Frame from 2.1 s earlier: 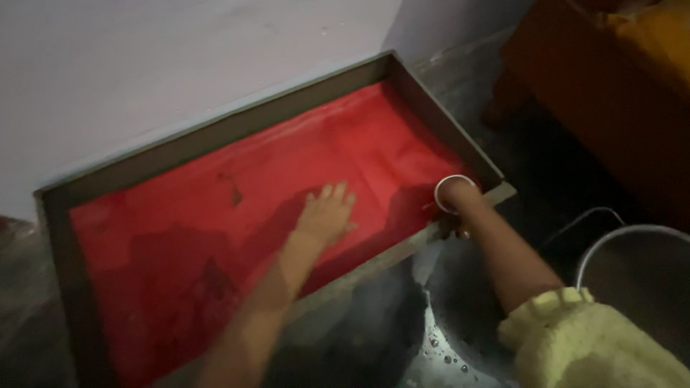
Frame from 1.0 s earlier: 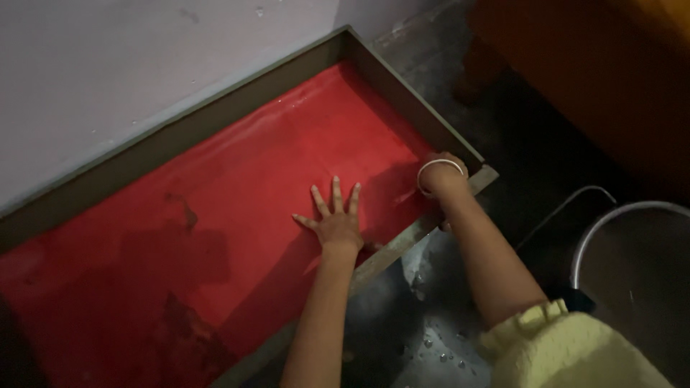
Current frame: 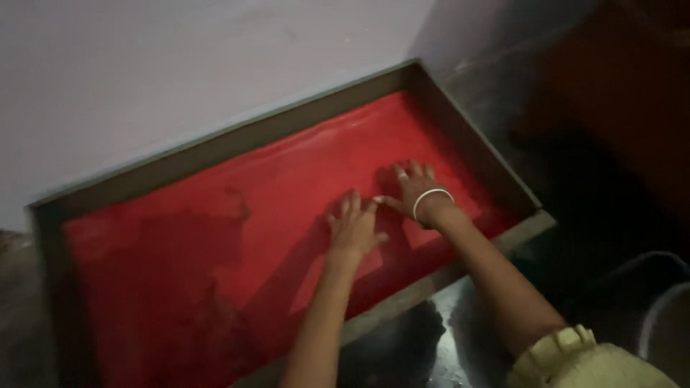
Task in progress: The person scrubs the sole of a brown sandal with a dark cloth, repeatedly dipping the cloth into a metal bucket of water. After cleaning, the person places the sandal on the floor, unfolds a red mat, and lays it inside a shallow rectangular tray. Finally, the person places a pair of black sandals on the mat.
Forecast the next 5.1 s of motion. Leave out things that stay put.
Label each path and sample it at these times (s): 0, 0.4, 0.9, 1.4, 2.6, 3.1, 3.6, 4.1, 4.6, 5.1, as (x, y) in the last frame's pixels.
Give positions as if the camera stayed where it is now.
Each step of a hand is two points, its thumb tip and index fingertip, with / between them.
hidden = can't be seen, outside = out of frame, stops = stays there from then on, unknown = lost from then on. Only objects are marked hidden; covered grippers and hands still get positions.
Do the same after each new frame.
red mat: (282, 239) (290, 237) (294, 245) (302, 236) (296, 231) (292, 231) (295, 232) (285, 228) (280, 231) (280, 231)
left hand: (386, 239)/(375, 197) (292, 260)/(298, 241) (170, 227)/(167, 214) (189, 214)/(177, 192) (149, 215)/(140, 200) (144, 208)/(127, 194) (143, 211)/(122, 198) (216, 204)/(183, 182) (168, 195)/(168, 173) (85, 199)/(79, 195)
right hand: (381, 204)/(397, 167) (364, 218)/(382, 175) (324, 190)/(318, 174) (264, 195)/(266, 159) (273, 143)/(276, 145) (273, 146)/(283, 133) (259, 159)/(276, 145) (236, 207)/(245, 161) (280, 148)/(281, 129) (246, 112)/(247, 106)

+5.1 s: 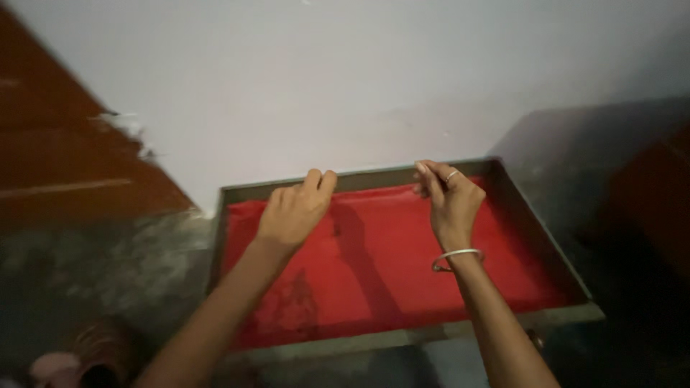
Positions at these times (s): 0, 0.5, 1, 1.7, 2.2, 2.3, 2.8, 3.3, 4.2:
black sandal with rhinestone strap: hidden hidden hidden outside outside outside outside outside (245, 281)
black sandal with rhinestone strap: hidden hidden outside outside outside outside outside outside (322, 266)
left hand: (318, 189)/(318, 185) (195, 236)/(190, 190) outside outside outside outside outside outside (218, 297)/(229, 261)
right hand: (419, 165)/(418, 162) (315, 199)/(319, 181) (101, 316)/(88, 278) outside outside outside outside outside (341, 268)/(326, 243)

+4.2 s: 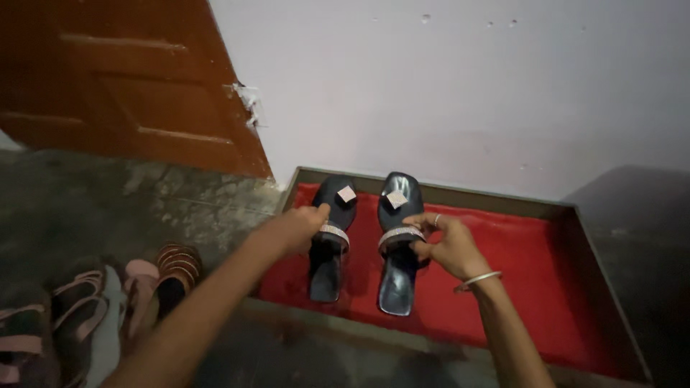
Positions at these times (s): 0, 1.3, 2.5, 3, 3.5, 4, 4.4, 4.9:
black sandal with rhinestone strap: (331, 237) (327, 232) (317, 231) (316, 230) (315, 230) (320, 232) (319, 237) (318, 238)
black sandal with rhinestone strap: (400, 241) (369, 244) (353, 238) (352, 234) stops
left hand: (304, 245)/(320, 218) (333, 264)/(308, 252) (324, 266)/(299, 250) (323, 265)/(299, 243) (329, 264)/(325, 237) (333, 259)/(330, 248) (335, 258)/(334, 257) (331, 256)/(330, 257)
right hand: (416, 248)/(407, 224) (374, 254)/(401, 245) (339, 274)/(363, 261) stops

